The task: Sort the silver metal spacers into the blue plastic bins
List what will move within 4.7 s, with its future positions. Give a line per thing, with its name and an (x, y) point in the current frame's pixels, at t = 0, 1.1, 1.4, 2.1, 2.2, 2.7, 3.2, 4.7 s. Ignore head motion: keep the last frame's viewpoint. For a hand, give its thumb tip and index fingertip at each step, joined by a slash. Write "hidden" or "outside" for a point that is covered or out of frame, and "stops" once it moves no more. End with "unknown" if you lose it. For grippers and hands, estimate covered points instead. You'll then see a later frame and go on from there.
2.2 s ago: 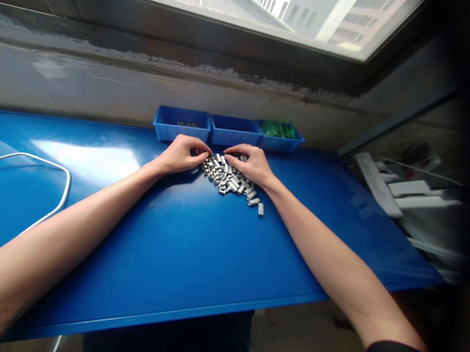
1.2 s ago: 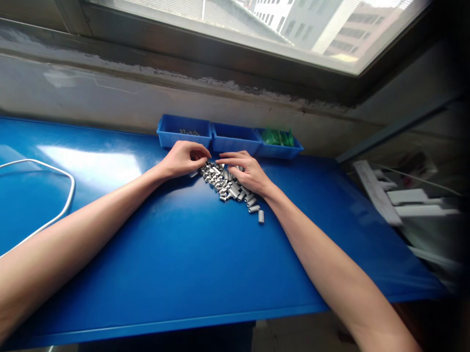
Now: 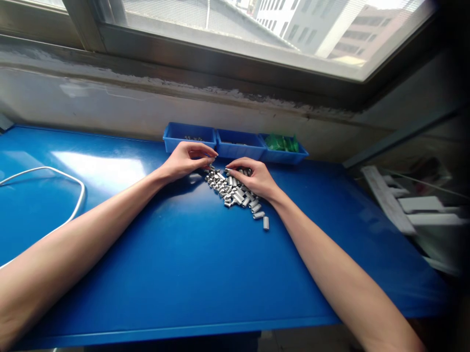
left hand: (217, 160)/(217, 156) (196, 150)/(201, 148) (198, 150)/(200, 153) (201, 147)/(206, 146) (204, 153)/(210, 151) (208, 168)/(216, 164) (209, 168)/(216, 165) (208, 165)/(210, 163)
right hand: (228, 171)/(226, 168) (243, 157)/(240, 144) (244, 155)/(240, 148) (241, 154)/(239, 150) (240, 155)/(239, 147) (236, 162)/(235, 160) (227, 167)/(228, 167) (234, 162)/(231, 165)

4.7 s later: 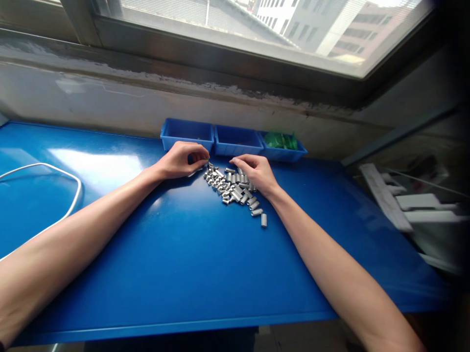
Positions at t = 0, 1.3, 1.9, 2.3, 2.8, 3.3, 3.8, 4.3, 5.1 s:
long silver metal spacer: hidden (227, 169) (238, 153) (244, 142) (234, 140) stops
left hand: (207, 161)/(208, 160) (207, 163)/(216, 160) (206, 165)/(216, 161) (206, 165)/(217, 161) (208, 168)/(219, 167) (211, 165)/(212, 166) (210, 162)/(215, 162) (209, 162)/(204, 165) (204, 168)/(197, 171)
right hand: (233, 159)/(230, 162) (227, 170)/(225, 168) (234, 157)/(233, 151) (241, 149)/(245, 142) (240, 152)/(239, 150) (235, 159)/(233, 157) stops

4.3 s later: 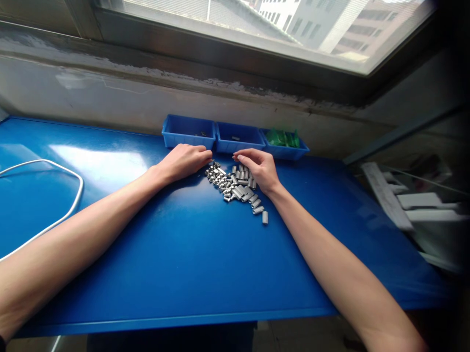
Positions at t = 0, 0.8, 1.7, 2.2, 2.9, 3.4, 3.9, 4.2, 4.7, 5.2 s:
left hand: (210, 160)/(205, 162) (205, 166)/(198, 169) (210, 163)/(223, 159) (208, 161)/(220, 163) (202, 138)/(208, 139) (199, 157)/(199, 161) (205, 161)/(218, 159) (203, 133)/(210, 133) (208, 164)/(222, 163) (208, 167)/(223, 166)
right hand: (236, 156)/(234, 155) (237, 157)/(234, 156) (236, 158)/(233, 157) (235, 158)/(233, 157) (235, 158)/(233, 157) (235, 158)/(233, 158) (235, 159)/(232, 157) (235, 159)/(233, 158) (229, 168)/(226, 163) (231, 170)/(227, 164)

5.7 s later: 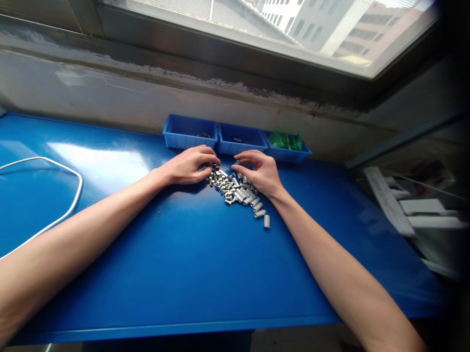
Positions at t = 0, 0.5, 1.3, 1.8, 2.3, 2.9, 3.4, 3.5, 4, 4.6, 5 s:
long silver metal spacer: (236, 162) (247, 141) hidden hidden hidden hidden hidden hidden hidden hidden hidden
small silver metal spacer: hidden hidden hidden hidden hidden hidden hidden hidden (215, 156) (203, 131) hidden
left hand: (212, 167)/(221, 166) (213, 168)/(221, 169) (210, 166)/(217, 168) (213, 168)/(216, 166) (216, 163)/(216, 163) (216, 169)/(215, 161) (213, 163)/(216, 156) (212, 162)/(216, 156) (218, 161)/(215, 158) (209, 127)/(203, 127) (215, 156)/(212, 157)
right hand: (232, 166)/(234, 159) (245, 141)/(249, 136) (223, 171)/(219, 172) (238, 155)/(235, 160) (237, 157)/(234, 162) (237, 157)/(234, 163) (237, 157)/(234, 163) (237, 157)/(234, 163) (237, 157)/(234, 164) (238, 159)/(234, 164) (233, 163)/(231, 164)

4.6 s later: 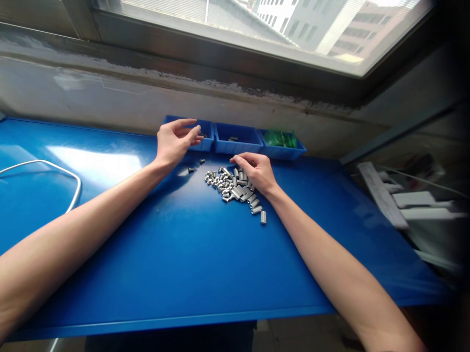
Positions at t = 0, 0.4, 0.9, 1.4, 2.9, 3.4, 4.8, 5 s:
left hand: (204, 127)/(199, 127) (211, 155)/(209, 155) (210, 154)/(210, 155) (208, 158)/(211, 157) (207, 161)/(205, 162) (216, 162)/(215, 163) (211, 158)/(205, 163) (212, 158)/(205, 161)
right hand: (234, 157)/(230, 162) (229, 161)/(228, 162) (225, 169)/(225, 167) (226, 168)/(225, 164) (241, 148)/(240, 149) (242, 149)/(239, 150) (231, 162)/(235, 163) (232, 159)/(234, 164)

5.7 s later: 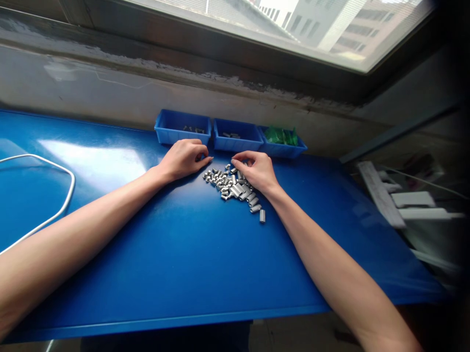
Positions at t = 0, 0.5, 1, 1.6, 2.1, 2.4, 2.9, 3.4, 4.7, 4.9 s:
long silver metal spacer: (234, 160) (242, 144) (239, 140) hidden hidden hidden hidden hidden hidden hidden
small silver metal spacer: hidden hidden hidden hidden hidden hidden (208, 154) (193, 119) hidden hidden
left hand: (211, 158)/(206, 160) (211, 158)/(206, 159) (212, 158)/(207, 159) (213, 159)/(210, 157) (211, 160)/(216, 158) (210, 160)/(216, 158) (209, 158)/(213, 156) (200, 120)/(197, 113) (207, 159)/(212, 161) (207, 159)/(213, 161)
right hand: (233, 159)/(231, 160) (241, 144)/(238, 143) (241, 139)/(246, 137) (236, 153)/(233, 152) (237, 151)/(234, 152) (237, 152)/(234, 152) (236, 154)/(233, 153) (235, 155)/(232, 154) (246, 161)/(240, 156) (239, 166)/(237, 162)

